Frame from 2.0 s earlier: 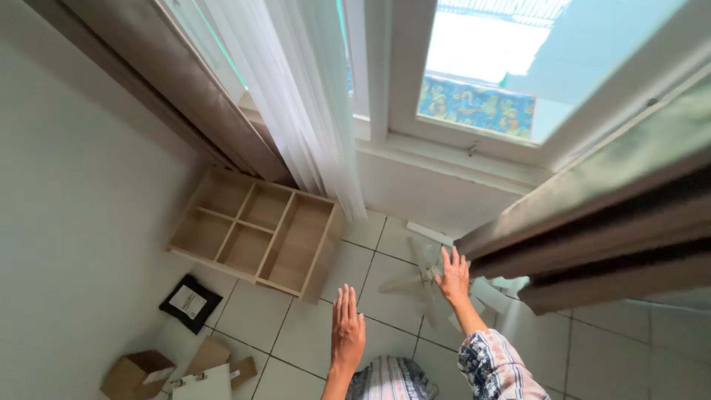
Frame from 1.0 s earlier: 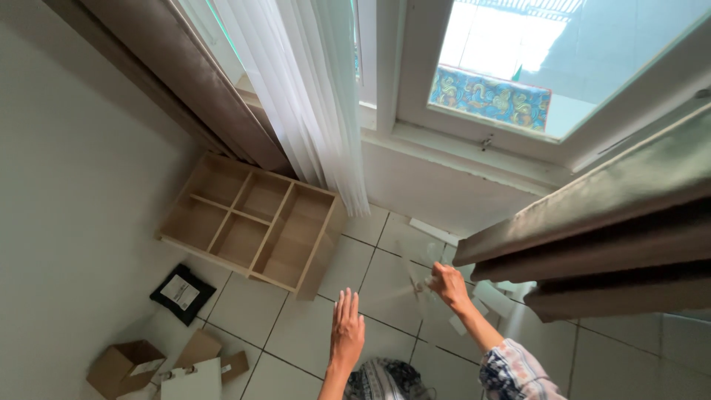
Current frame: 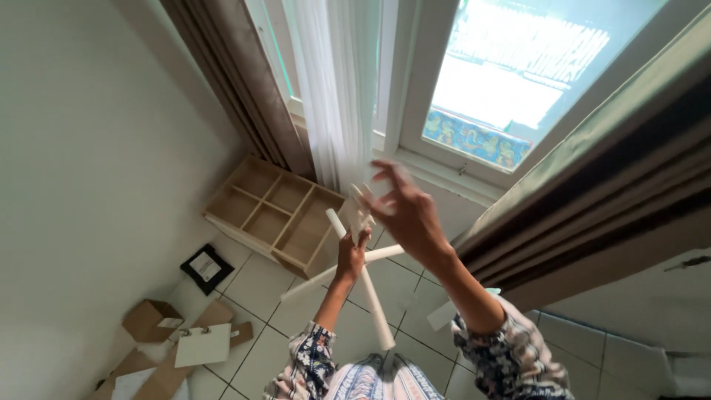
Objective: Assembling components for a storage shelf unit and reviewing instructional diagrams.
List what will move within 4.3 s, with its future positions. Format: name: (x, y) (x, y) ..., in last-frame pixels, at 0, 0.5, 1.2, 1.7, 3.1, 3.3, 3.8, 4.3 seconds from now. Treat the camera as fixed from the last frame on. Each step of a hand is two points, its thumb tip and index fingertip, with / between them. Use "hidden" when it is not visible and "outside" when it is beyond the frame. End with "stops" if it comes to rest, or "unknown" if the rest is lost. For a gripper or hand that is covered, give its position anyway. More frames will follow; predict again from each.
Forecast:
cream folding phone tripod: (358, 250) (358, 249) (362, 246) (357, 244) (343, 232) stops
left hand: (368, 229)/(367, 231) (348, 214)/(353, 218) (346, 218)/(348, 216) (344, 218)/(343, 229) (332, 212)/(334, 223) (334, 211)/(332, 221) (346, 211)/(343, 225) (344, 206)/(337, 223)
right hand: (364, 201)/(374, 168) (384, 306)/(388, 307) (388, 296)/(405, 303) (387, 291)/(407, 296) (365, 265)/(379, 251) (361, 269)/(386, 239) (356, 282)/(356, 248) (344, 275)/(347, 272)

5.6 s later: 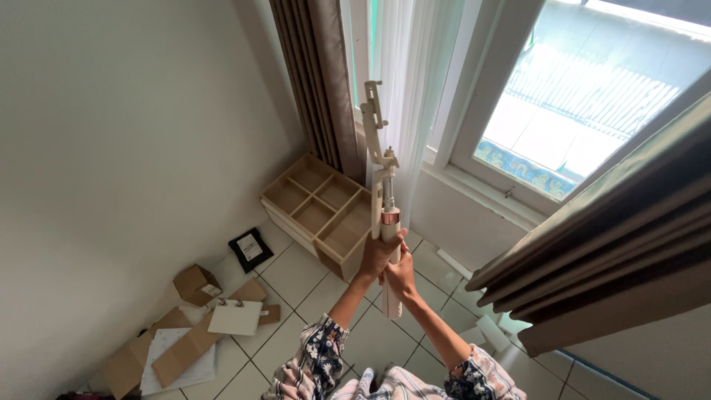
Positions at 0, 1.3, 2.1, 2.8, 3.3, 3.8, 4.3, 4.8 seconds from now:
cream folding phone tripod: (390, 217) (373, 216) (404, 236) (411, 238) (413, 233) (388, 219) (390, 219) (389, 228)
left hand: (405, 232)/(401, 238) (388, 231)/(387, 226) (407, 263)/(401, 266) (414, 264)/(404, 267) (422, 257)/(412, 262) (404, 239)/(394, 251) (394, 237)/(381, 244) (388, 255)/(376, 259)
right hand: (380, 252)/(382, 246) (378, 281)/(368, 261) (441, 128)/(436, 136) (487, 137)/(471, 141) (502, 151)/(488, 142) (449, 195)/(461, 162) (450, 186)/(462, 162) (465, 198)/(475, 178)

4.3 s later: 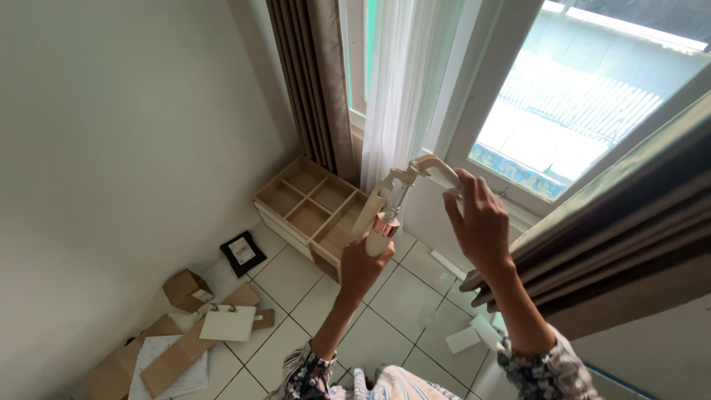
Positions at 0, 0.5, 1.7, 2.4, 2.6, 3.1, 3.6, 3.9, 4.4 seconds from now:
cream folding phone tripod: (387, 224) (385, 234) (383, 231) (396, 217) (397, 221) (396, 219) (387, 256) (386, 264) (389, 264)
left hand: (390, 243)/(376, 250) (383, 260)/(371, 264) (381, 250)/(371, 259) (391, 265)/(382, 272) (388, 262)/(388, 261) (389, 260)/(377, 248) (392, 286)/(383, 290) (388, 297)/(381, 298) (387, 301)/(380, 301)
right hand: (446, 194)/(458, 171) (460, 207)/(471, 187) (366, 230)/(369, 207) (369, 228)/(375, 226) (370, 251)/(370, 237) (365, 242)/(359, 229) (475, 166)/(515, 128) (486, 164)/(487, 163) (473, 144)/(475, 165)

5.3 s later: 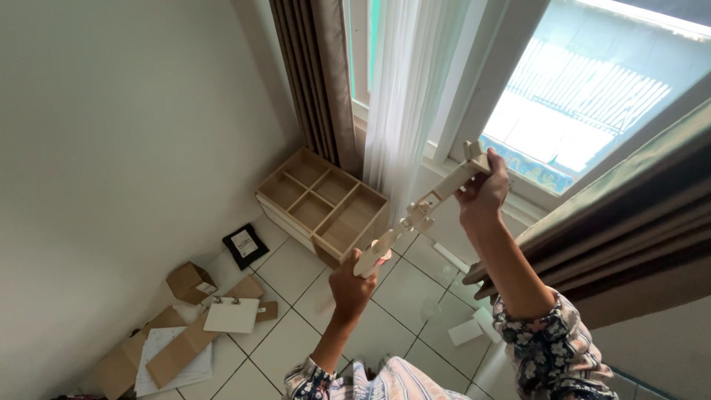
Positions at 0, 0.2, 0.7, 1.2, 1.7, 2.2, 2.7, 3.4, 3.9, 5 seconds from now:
cream folding phone tripod: (386, 243) (387, 240) (390, 239) (401, 244) (404, 250) (404, 256) (402, 254) (403, 262) (403, 258) (388, 228)
left hand: (373, 261)/(363, 264) (373, 258)/(363, 263) (379, 257)/(371, 260) (399, 267)/(391, 258) (399, 284)/(394, 260) (398, 288)/(392, 259) (384, 283)/(380, 262) (395, 289)/(390, 266) (397, 297)/(391, 289) (397, 252)/(388, 244)
right hand: (490, 152)/(478, 161) (484, 156)/(468, 155) (496, 148)/(465, 153) (491, 129)/(469, 135) (477, 124)/(466, 118) (471, 140)/(468, 141) (473, 134)/(478, 145) (448, 149)/(462, 158) (496, 138)/(467, 151) (442, 129)/(464, 125)

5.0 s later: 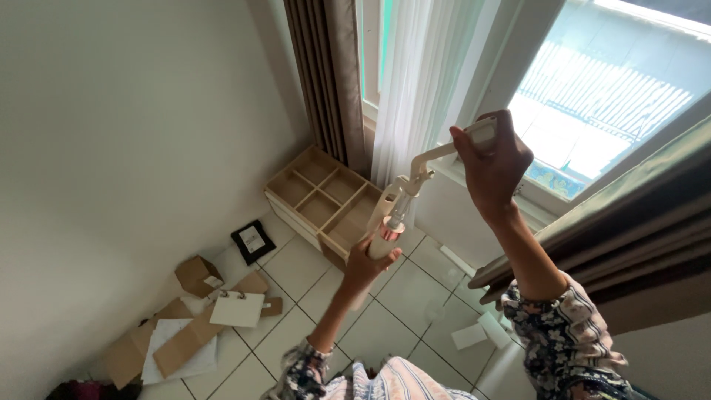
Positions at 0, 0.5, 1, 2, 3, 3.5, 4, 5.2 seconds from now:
cream folding phone tripod: (392, 227) (395, 234) (381, 219) (356, 220) (369, 220) (373, 224) (406, 227) (407, 228)
left hand: (400, 251)/(392, 243) (403, 258)/(396, 262) (396, 240)/(391, 251) (375, 231)/(369, 231) (370, 237)/(369, 225) (370, 236)/(381, 230) (412, 255)/(390, 233) (407, 285)/(396, 290)
right hand: (451, 128)/(474, 124) (438, 135)/(470, 128) (405, 190)/(407, 181) (432, 215)/(424, 214) (405, 219)/(389, 203) (401, 221)/(391, 201) (414, 187)/(410, 166) (409, 146)/(406, 169)

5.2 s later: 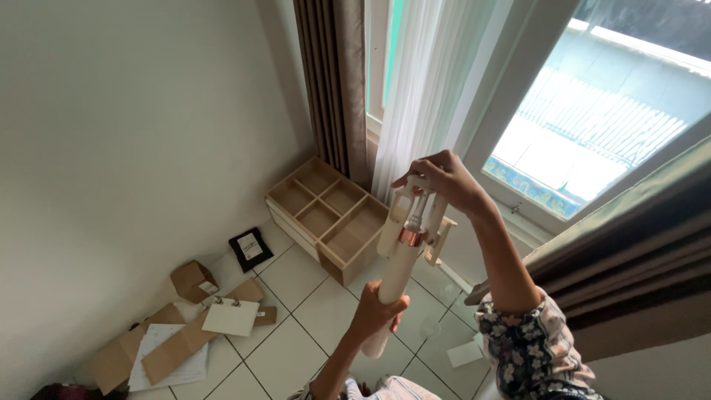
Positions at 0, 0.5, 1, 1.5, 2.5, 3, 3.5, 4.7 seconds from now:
cream folding phone tripod: (410, 242) (404, 248) (401, 251) (389, 250) (351, 231) (349, 247) (376, 260) (371, 279)
left hand: (408, 299)/(396, 305) (405, 300)/(395, 303) (404, 296)/(397, 294) (401, 291)/(391, 290) (378, 255)/(377, 261) (370, 266)/(366, 262) (386, 282)/(384, 275) (367, 293)/(358, 281)
right hand: (414, 163)/(410, 185) (407, 181)/(396, 198) (405, 194)/(393, 212) (382, 200)/(379, 206) (394, 275)/(365, 304) (386, 286)/(359, 311) (398, 248)/(388, 250) (380, 280)/(380, 282)

